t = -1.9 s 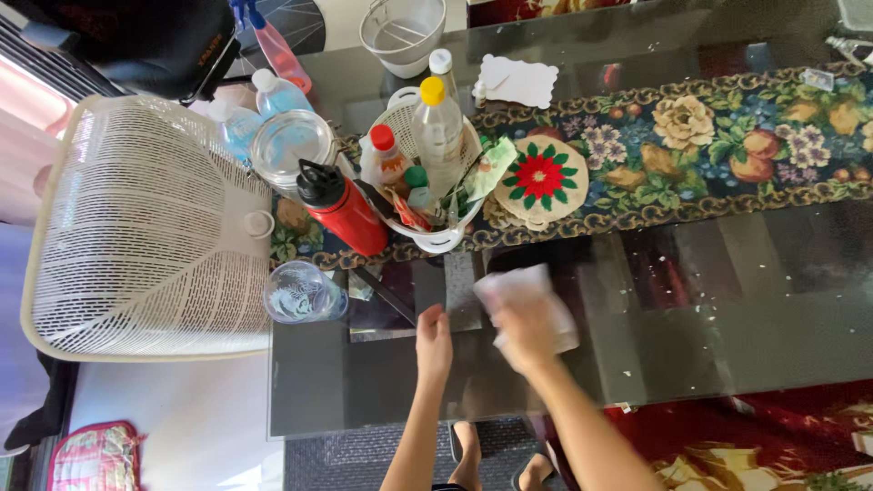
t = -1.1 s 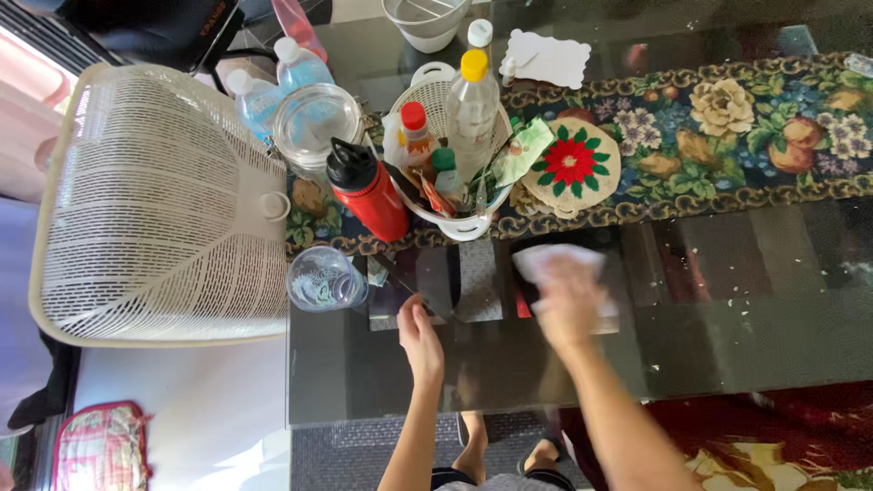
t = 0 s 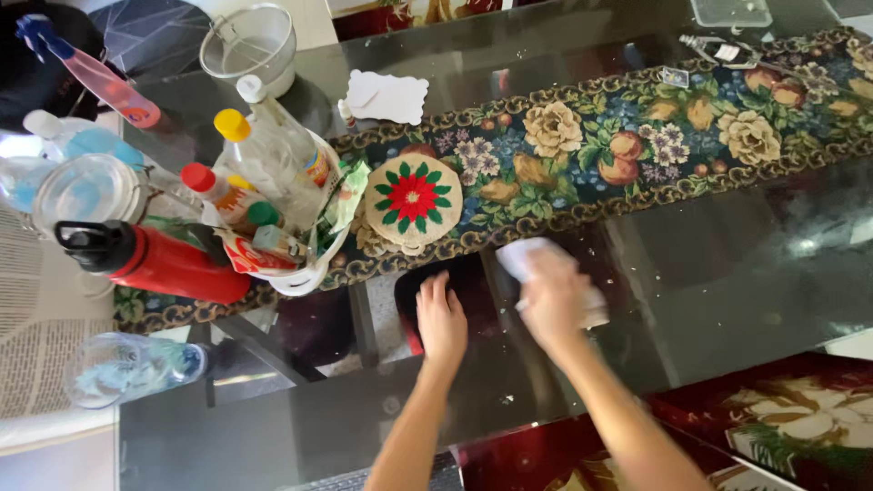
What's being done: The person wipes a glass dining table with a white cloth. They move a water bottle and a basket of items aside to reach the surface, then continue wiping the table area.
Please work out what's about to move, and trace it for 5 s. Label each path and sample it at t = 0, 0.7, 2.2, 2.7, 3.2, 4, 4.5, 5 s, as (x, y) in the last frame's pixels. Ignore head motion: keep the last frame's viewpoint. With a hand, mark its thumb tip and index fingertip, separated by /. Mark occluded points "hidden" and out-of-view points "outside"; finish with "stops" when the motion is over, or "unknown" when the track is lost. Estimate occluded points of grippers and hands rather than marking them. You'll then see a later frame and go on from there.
white cloth: (550, 280) (487, 249) (544, 279) (596, 300) (536, 330) (562, 324) (541, 367) (563, 365)
left hand: (452, 291)/(444, 272) (414, 239)/(415, 234) (441, 266)/(438, 256) (429, 334)/(428, 320) (430, 360)/(429, 345) (438, 376)/(437, 360) (439, 381)/(437, 364) (443, 385)/(441, 368)
right hand: (531, 284)/(528, 260) (457, 247)/(450, 237) (528, 280)/(522, 268) (574, 306)/(563, 275) (517, 344)/(501, 320) (542, 345)/(526, 325) (514, 379)/(499, 364) (534, 379)/(516, 366)

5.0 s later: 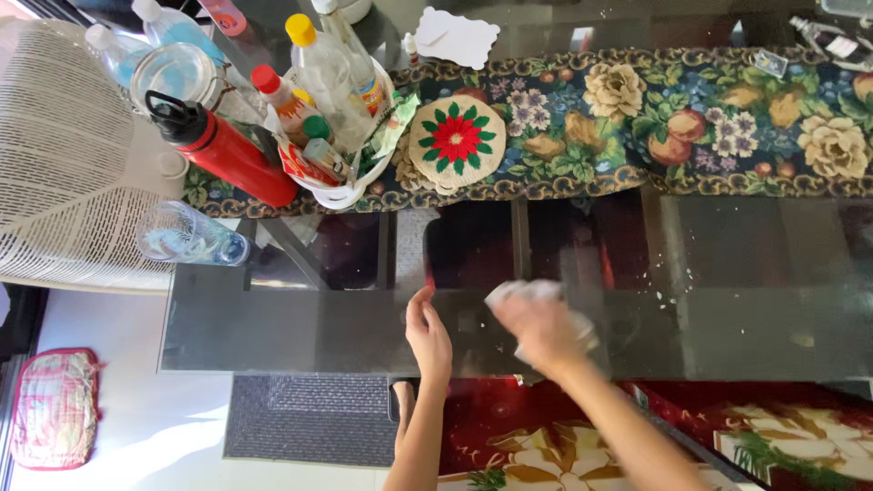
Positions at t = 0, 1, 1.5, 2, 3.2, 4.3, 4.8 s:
white cloth: (540, 312) (546, 355) (558, 330) (546, 315) (504, 316) (535, 306) (638, 271)
left hand: (425, 301)/(427, 288) (440, 308)/(446, 297) (440, 319)/(446, 311) (425, 309)/(430, 297) (425, 317)/(428, 308) (434, 329)/(438, 318) (524, 292)/(519, 279)
right hand: (510, 319)/(496, 302) (517, 375)/(503, 361) (531, 347)/(519, 332) (520, 324)/(518, 298) (494, 348)/(478, 332) (508, 330)/(499, 318) (614, 287)/(608, 260)

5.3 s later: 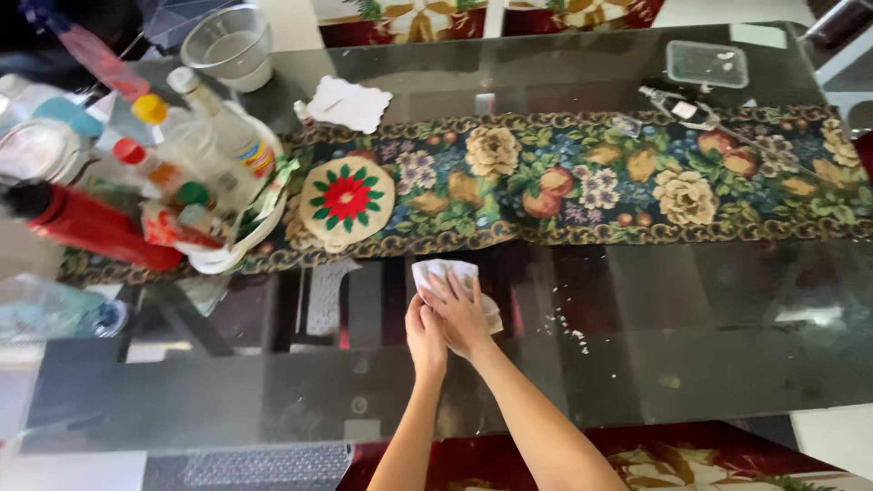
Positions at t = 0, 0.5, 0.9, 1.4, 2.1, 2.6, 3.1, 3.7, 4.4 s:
white cloth: (456, 292) (604, 278) (500, 338) (525, 339) (514, 355) (544, 340) (600, 322) (517, 288) (587, 274)
left hand: (425, 305)/(420, 293) (479, 287)/(476, 277) (436, 323)/(432, 309) (436, 329)/(437, 314) (411, 351)/(413, 339) (416, 347)/(418, 333) (509, 319)/(504, 305) (473, 291)/(465, 279) (548, 280)/(541, 270)
right hand: (435, 315)/(424, 287) (577, 285)/(580, 254) (487, 358)/(480, 325) (506, 339)/(511, 323) (485, 372)/(488, 339) (518, 351)/(521, 320) (575, 343)/(568, 302) (496, 304)/(486, 279) (567, 284)/(562, 263)

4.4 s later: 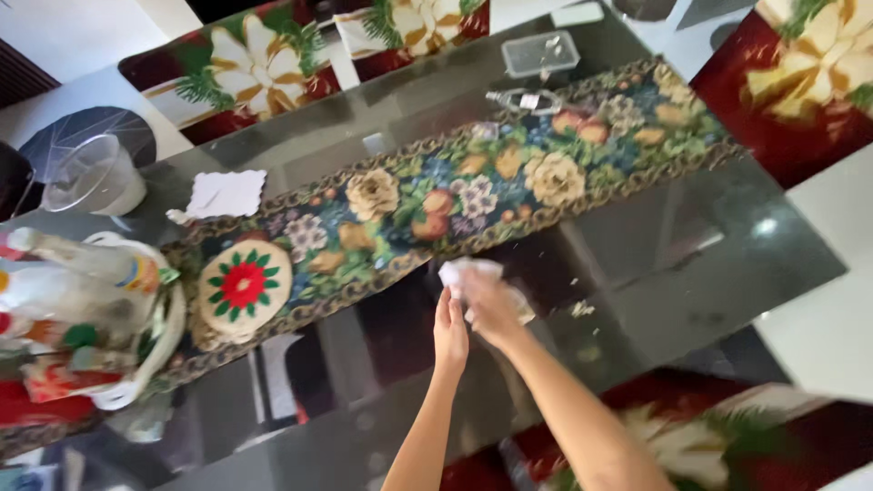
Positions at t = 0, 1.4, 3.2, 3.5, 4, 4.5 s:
white cloth: (484, 288) (475, 270) (456, 259) (380, 308) (501, 253) (607, 222)
floral tapestry table runner: (416, 205) (433, 188) (415, 192) (421, 192) (425, 202) (429, 209)
left hand: (453, 304)/(450, 294) (476, 244)/(474, 215) (369, 263)/(372, 240) (373, 282)/(380, 250) (454, 260)/(451, 234) (512, 250)/(513, 226)
right hand: (469, 303)/(459, 284) (448, 285)/(437, 263) (453, 258)/(446, 252) (371, 315)/(375, 296) (488, 261)/(481, 245) (591, 240)/(589, 216)

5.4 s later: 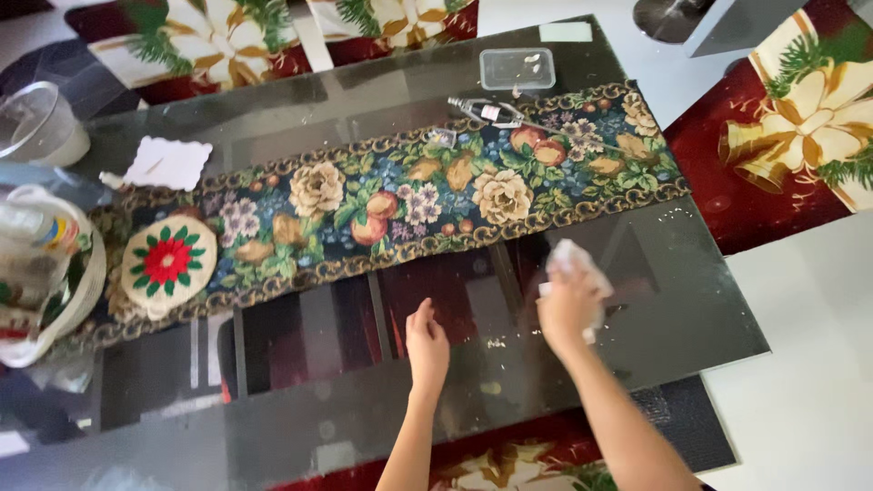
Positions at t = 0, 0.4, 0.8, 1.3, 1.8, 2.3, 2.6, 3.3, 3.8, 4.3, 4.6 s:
white cloth: (576, 282) (450, 371) (578, 325) (427, 397) (576, 339) (637, 364) (717, 330) (761, 280) (763, 262) (744, 222) (687, 254)
left hand: (433, 321)/(427, 298) (402, 358)/(389, 350) (423, 366)/(416, 354) (392, 391)/(363, 390) (439, 391)/(421, 374) (526, 398)/(525, 381) (594, 358)/(589, 347) (658, 317)/(653, 307) (660, 305)/(651, 295) (676, 301)/(665, 291) (667, 308)/(655, 298)
right hand: (544, 291)/(552, 266) (439, 399)/(435, 363) (544, 339)/(545, 311) (429, 438)/(416, 428) (568, 364)/(553, 339) (667, 350)/(644, 320) (762, 302)/(723, 292) (764, 260)/(756, 251) (765, 245)/(760, 230) (715, 236)/(740, 202) (693, 254)/(668, 234)

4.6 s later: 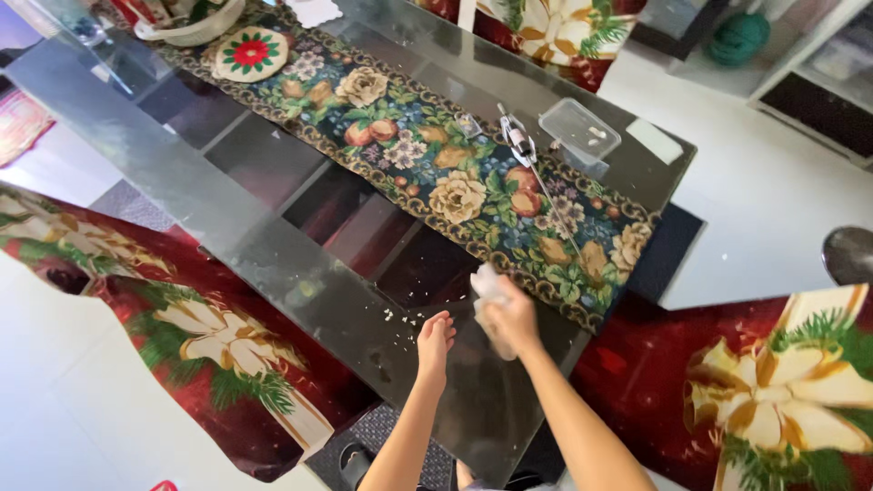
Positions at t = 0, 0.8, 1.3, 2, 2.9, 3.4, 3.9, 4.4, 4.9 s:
white cloth: (492, 306) (534, 273) (481, 293) (406, 283) (392, 266) (447, 268) (415, 324) (457, 305) (460, 288)
left hand: (441, 321)/(448, 314) (418, 308)/(424, 301) (420, 301)/(426, 295) (349, 312)/(355, 303) (341, 316)/(347, 307) (356, 302)/(362, 298) (350, 330)/(349, 321) (343, 355)/(342, 345) (344, 374)/(346, 362)
right hand: (494, 307)/(499, 282) (532, 292)/(527, 261) (474, 306)/(469, 279) (406, 281)/(393, 258) (392, 275)/(376, 261) (449, 269)/(437, 253) (425, 319)/(416, 298) (444, 320)/(453, 285) (456, 285)/(455, 259)

